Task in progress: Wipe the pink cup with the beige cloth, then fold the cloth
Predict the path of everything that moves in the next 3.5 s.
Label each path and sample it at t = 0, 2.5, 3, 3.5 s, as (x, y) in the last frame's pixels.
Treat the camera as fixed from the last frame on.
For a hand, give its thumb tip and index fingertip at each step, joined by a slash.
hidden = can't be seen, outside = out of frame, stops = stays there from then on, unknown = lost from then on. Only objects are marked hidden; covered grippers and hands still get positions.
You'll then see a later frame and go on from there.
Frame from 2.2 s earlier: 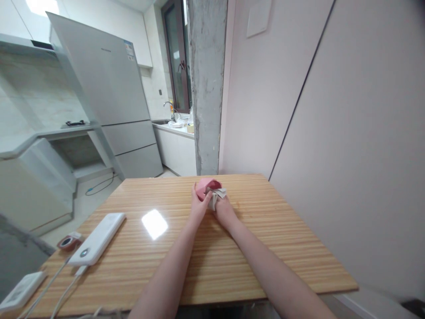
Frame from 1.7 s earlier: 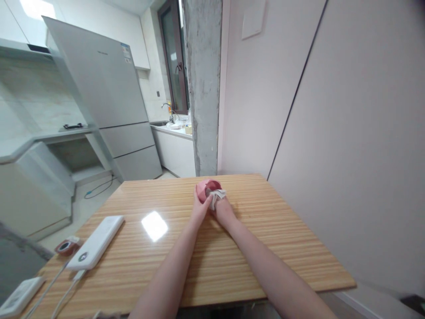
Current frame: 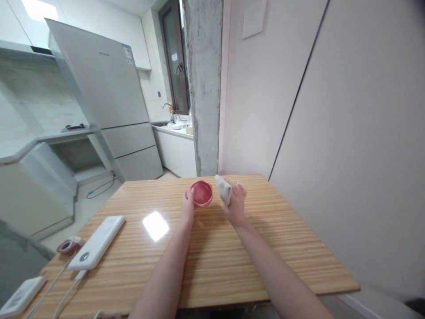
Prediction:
pink cup: (202, 194) (207, 203) (210, 203) (208, 198)
beige cloth: (224, 190) (217, 202) stops
left hand: (194, 188)/(194, 190) (203, 191)/(206, 191) (206, 193)/(209, 195) (203, 191)/(207, 191)
right hand: (223, 199)/(217, 185) (214, 205)/(213, 202) (215, 204)/(215, 201) (212, 206)/(211, 201)

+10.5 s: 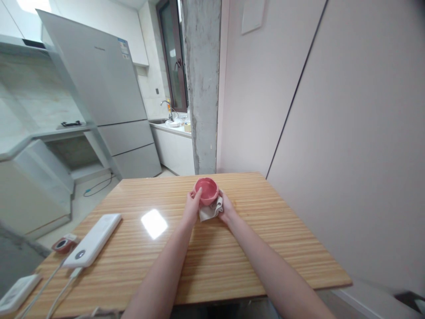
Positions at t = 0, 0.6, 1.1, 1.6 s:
pink cup: (207, 191) (211, 196) (188, 187) (208, 186)
beige cloth: (211, 210) (225, 200) (205, 208) (207, 216)
left hand: (200, 187)/(199, 189) (206, 190)/(206, 190) (178, 187)/(179, 184) (199, 185)/(201, 183)
right hand: (215, 190)/(212, 191) (222, 186)/(217, 186) (208, 193)/(205, 197) (206, 200)/(209, 192)

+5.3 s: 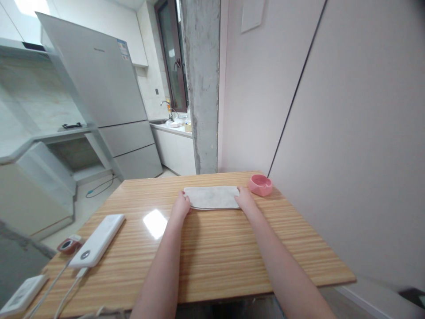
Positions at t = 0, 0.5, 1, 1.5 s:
right hand: (238, 197)/(236, 188) (235, 199)/(234, 190) (236, 200)/(234, 191) (223, 202)/(224, 194)

